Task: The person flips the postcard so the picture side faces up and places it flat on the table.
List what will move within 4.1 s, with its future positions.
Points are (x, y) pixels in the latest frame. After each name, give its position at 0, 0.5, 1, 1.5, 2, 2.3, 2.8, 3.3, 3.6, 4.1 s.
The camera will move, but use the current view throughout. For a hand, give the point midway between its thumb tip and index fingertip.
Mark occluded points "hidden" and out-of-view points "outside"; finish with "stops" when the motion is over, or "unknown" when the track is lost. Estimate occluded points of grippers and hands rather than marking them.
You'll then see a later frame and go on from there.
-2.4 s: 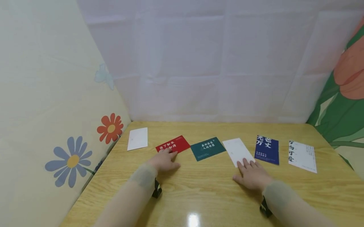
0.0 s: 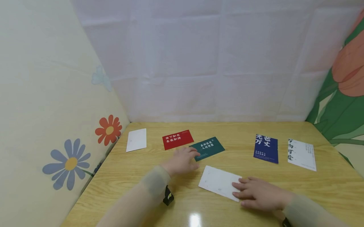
white postcard with blue-bordered front: (221, 183) (213, 187) stops
left hand: (188, 160) (192, 179) (188, 180) (188, 181) (189, 180) (189, 180) (189, 180) (189, 180) (188, 178) (186, 175)
right hand: (222, 197) (215, 195) (213, 191) (212, 182) (212, 181) (211, 181) (211, 180) (211, 180) (212, 176) (214, 175)

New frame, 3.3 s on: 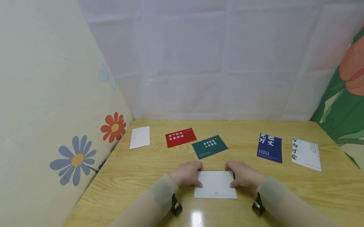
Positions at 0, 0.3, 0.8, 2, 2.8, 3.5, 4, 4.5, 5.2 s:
white postcard with blue-bordered front: (216, 185) (215, 185) (215, 185) (218, 175) (218, 166) (220, 170) (219, 173) (219, 175) (219, 177)
left hand: (192, 178) (191, 176) (189, 173) (192, 164) (193, 163) (194, 171) (194, 177) (194, 183) (195, 187)
right hand: (214, 178) (215, 175) (217, 173) (221, 164) (223, 165) (224, 173) (224, 179) (224, 183) (224, 187)

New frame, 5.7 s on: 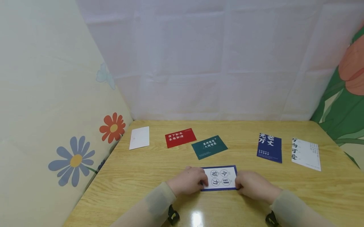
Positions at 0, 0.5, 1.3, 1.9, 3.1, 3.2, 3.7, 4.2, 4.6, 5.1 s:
white postcard with blue-bordered front: (220, 178) (220, 178) (220, 178) (223, 178) (232, 179) (233, 178) (235, 176) (237, 172) (239, 168) (240, 164)
left hand: (195, 185) (195, 178) (195, 179) (197, 186) (211, 200) (213, 201) (217, 199) (219, 195) (215, 188) (182, 160)
right hand: (224, 191) (224, 192) (224, 191) (225, 184) (226, 177) (226, 175) (224, 189) (224, 192) (226, 186) (228, 181)

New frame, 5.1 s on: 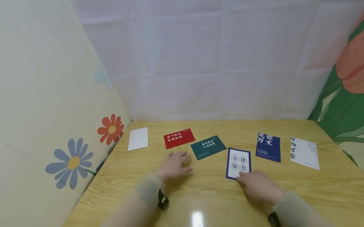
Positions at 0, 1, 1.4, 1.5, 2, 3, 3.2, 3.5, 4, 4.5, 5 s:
white postcard with blue-bordered front: (239, 164) (240, 161) (239, 154) (240, 152) (241, 145) stops
green postcard with large characters and white back: (138, 139) (139, 140) (141, 142) (140, 144) (138, 150) (162, 169) (172, 177) (187, 186) (210, 188) (222, 186) (223, 186)
left hand: (181, 161) (142, 147) (143, 151) (142, 153) (139, 162) (148, 192) (153, 199) (163, 205) (182, 204) (193, 201) (194, 199)
right hand: (227, 181) (228, 177) (229, 168) (228, 166) (229, 158) (231, 156) (231, 156) (231, 156) (231, 156) (232, 156) (226, 162)

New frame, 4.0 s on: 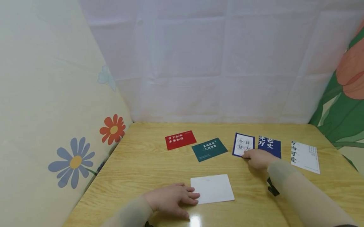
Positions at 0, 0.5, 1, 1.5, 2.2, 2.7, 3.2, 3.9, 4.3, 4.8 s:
green postcard with large characters and white back: (212, 189) (224, 188) stops
left hand: (184, 206) (195, 202) (195, 200) (196, 198) (199, 183) (198, 179) stops
right hand: (232, 159) (233, 158) (227, 164) (222, 177) stops

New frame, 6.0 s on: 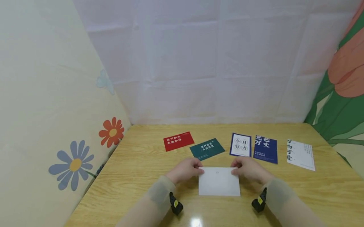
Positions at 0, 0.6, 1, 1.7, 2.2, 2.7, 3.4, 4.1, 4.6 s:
green postcard with large characters and white back: (219, 181) (218, 175) (218, 171) (217, 168) (217, 171) (217, 173) (216, 176) (217, 180) (217, 181)
left hand: (192, 170) (191, 165) (191, 164) (191, 165) (190, 169) (190, 174) (191, 182) (191, 188) (191, 189)
right hand: (218, 169) (218, 164) (218, 163) (219, 164) (220, 169) (221, 174) (221, 182) (221, 192) (221, 183)

